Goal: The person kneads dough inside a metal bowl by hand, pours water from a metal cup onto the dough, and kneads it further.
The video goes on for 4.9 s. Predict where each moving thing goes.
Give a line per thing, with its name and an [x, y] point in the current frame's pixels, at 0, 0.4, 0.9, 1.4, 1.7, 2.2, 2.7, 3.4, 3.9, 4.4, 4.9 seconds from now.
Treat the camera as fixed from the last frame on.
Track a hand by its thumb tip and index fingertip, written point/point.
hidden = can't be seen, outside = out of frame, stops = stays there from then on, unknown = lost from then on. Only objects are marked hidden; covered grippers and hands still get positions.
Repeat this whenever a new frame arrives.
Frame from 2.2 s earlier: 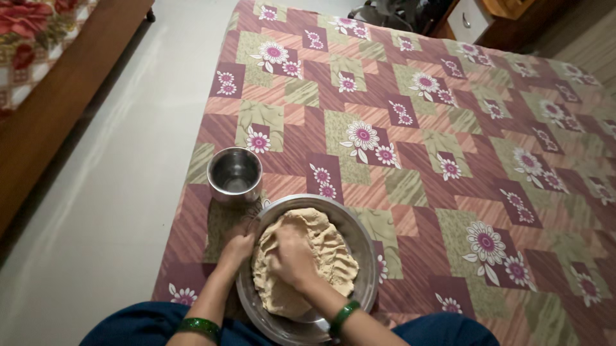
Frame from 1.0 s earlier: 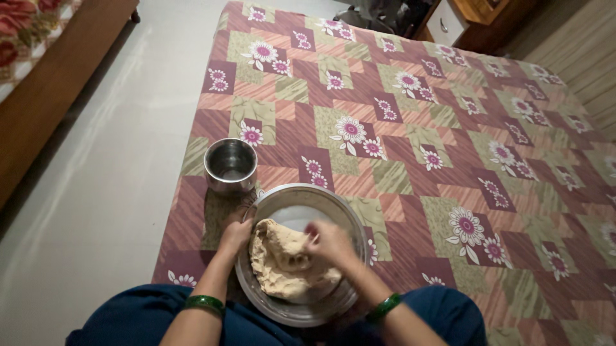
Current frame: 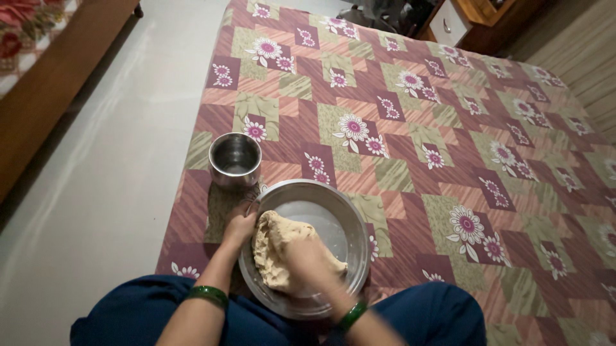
pale yellow dough: [293, 253] [289, 253] [283, 248] [281, 249] [278, 255] [273, 242] [280, 265] [295, 267] [297, 271] [290, 266] [298, 264]
left hand: [257, 201]/[257, 201] [258, 203]/[258, 204] [257, 201]/[257, 202] [258, 204]/[259, 203] [258, 205]/[260, 202] [257, 203]/[261, 207] stops
right hand: [281, 263]/[290, 258] [319, 256]/[323, 248] [289, 249]/[321, 213] [295, 238]/[301, 223] [273, 295]/[263, 263] [266, 267]/[265, 251] [268, 254]/[260, 242] [273, 263]/[265, 246] [301, 298]/[282, 268] [279, 272]/[268, 266] [282, 278]/[277, 266]

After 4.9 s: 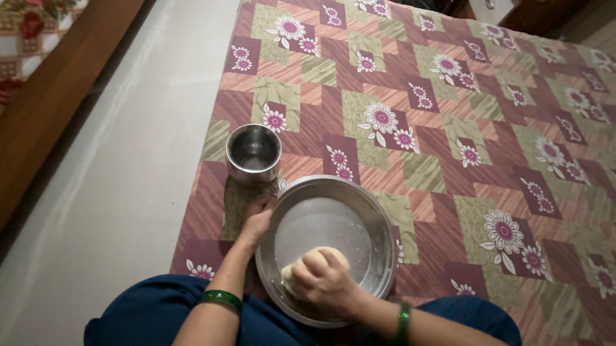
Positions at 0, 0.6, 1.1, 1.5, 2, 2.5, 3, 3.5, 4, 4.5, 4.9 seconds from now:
pale yellow dough: [316, 270] [337, 238] [313, 251] [334, 229] [340, 234] [296, 219] [328, 280] [304, 209] [323, 211] [347, 270] [325, 239]
right hand: [298, 284]/[294, 271] [334, 240]/[348, 206] [296, 252]/[298, 237] [338, 203]/[341, 205] [343, 232]/[353, 223] [294, 205]/[299, 203] [322, 298]/[317, 293] [315, 238]/[291, 225] [326, 227]/[319, 199] [348, 277]/[360, 248] [316, 268]/[333, 240]

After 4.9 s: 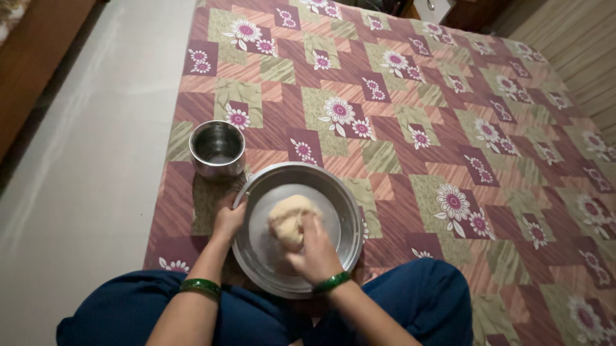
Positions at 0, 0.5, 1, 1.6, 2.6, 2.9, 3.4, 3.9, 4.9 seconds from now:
pale yellow dough: [294, 222] [306, 236] [299, 254] [298, 249] [290, 249] [285, 250] [286, 244] [285, 244] [290, 239]
left hand: [246, 197]/[246, 198] [246, 198]/[246, 197] [245, 207]/[243, 229] [233, 196]/[237, 198] [234, 196]/[236, 206] [235, 209]/[236, 217] [233, 200]/[230, 204] [233, 199]/[234, 204] [237, 193]/[236, 191]
right hand: [287, 250]/[301, 223] [317, 209]/[320, 208] [282, 254]/[282, 260] [276, 269]/[280, 272] [272, 247]/[276, 248] [260, 226]/[263, 227] [291, 260]/[292, 263] [284, 231]/[283, 229] [314, 218]/[312, 219]

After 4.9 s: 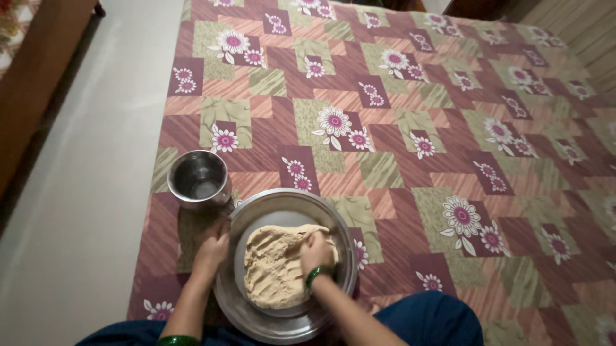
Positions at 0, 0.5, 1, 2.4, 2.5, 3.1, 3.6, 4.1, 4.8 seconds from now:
left hand: [227, 221]/[228, 218] [228, 226]/[230, 227] [230, 221]/[233, 217] [232, 222]/[233, 220] [231, 223]/[233, 220] [232, 225]/[234, 226] [231, 231]/[233, 232] [234, 229]/[237, 231] [235, 226]/[239, 229]
right hand: [311, 241]/[309, 242] [285, 241]/[288, 239] [294, 264]/[295, 264] [260, 277]/[260, 280] [263, 283]/[265, 284] [240, 274]/[243, 274] [275, 278]/[278, 281] [256, 245]/[258, 248] [245, 258]/[246, 261]

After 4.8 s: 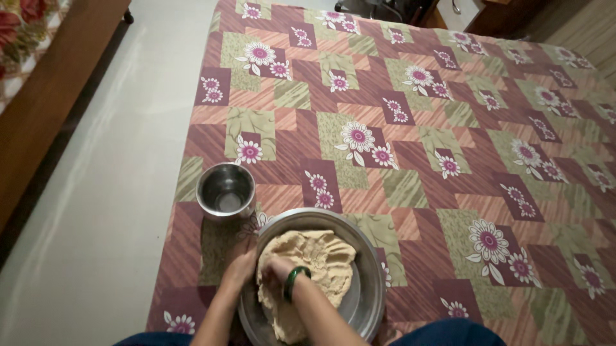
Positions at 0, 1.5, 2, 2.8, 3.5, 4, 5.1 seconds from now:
pale yellow dough: [304, 280] [301, 274] [302, 273] [307, 290] [305, 289] [300, 299] [317, 295]
right hand: [262, 269]/[263, 273] [302, 251]/[305, 249] [302, 244]/[300, 234] [311, 303]/[299, 280] [301, 313]/[300, 298] [310, 297]/[300, 279] [332, 331]/[326, 318]

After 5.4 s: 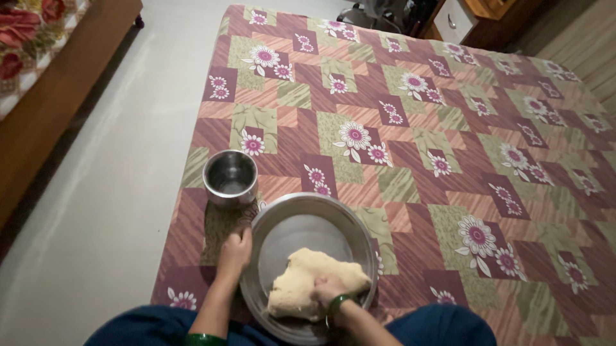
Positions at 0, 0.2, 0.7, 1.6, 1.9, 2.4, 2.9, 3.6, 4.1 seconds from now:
pale yellow dough: [313, 283] [309, 287] [309, 273] [309, 271] [309, 272] [305, 270] [303, 275] [301, 275] [305, 281]
left hand: [247, 227]/[245, 235] [250, 229]/[249, 234] [249, 233]/[249, 233] [247, 231]/[249, 238] [246, 230]/[248, 234] [244, 228]/[248, 231] [247, 236]/[244, 247] [245, 228]/[248, 229] [246, 237]/[249, 245]
right hand: [312, 293]/[321, 289] [306, 291]/[312, 285] [303, 280]/[302, 281] [274, 279]/[276, 281] [256, 300]/[258, 302] [249, 279]/[249, 283] [311, 315]/[311, 312] [296, 324]/[295, 320] [262, 293]/[266, 294]

